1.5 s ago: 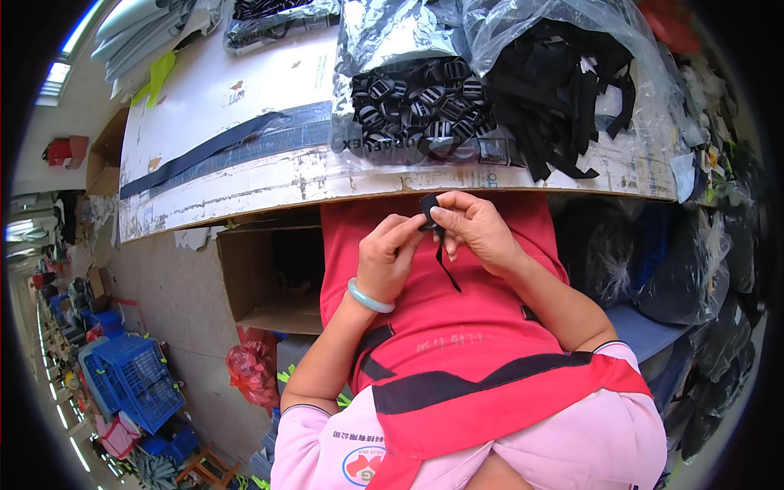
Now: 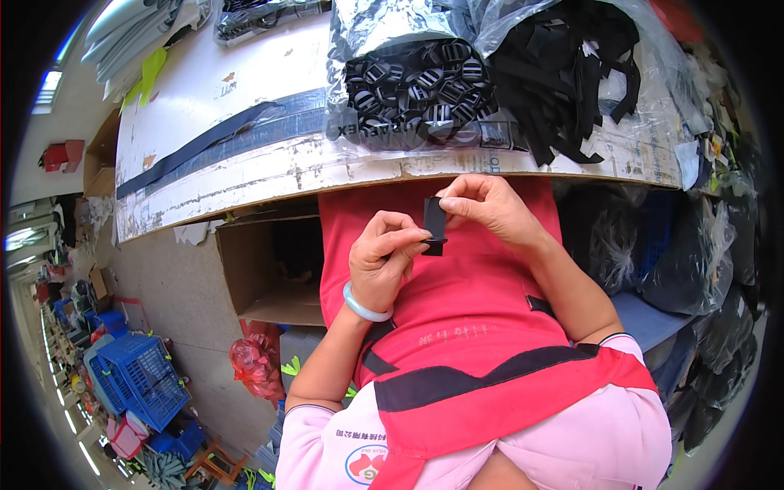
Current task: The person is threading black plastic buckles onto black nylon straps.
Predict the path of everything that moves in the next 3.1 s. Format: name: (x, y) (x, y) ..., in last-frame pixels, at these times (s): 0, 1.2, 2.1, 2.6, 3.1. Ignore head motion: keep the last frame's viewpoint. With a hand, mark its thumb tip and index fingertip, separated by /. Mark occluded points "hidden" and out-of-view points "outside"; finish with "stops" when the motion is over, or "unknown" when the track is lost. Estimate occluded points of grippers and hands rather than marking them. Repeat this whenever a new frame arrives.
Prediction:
black nylon strap: hidden hidden (451, 247) (448, 243) (433, 226)
black plastic buckle: hidden (388, 222) (412, 214) (413, 210) (416, 208)
left hand: (420, 244)/(424, 234) (402, 230)/(399, 216) (408, 225)/(408, 213) (406, 219)/(414, 216) (410, 220)/(412, 209)
right hand: (446, 201)/(445, 203) (456, 189)/(442, 172) (428, 215)/(429, 219) (427, 211)/(420, 210) (437, 215)/(443, 222)

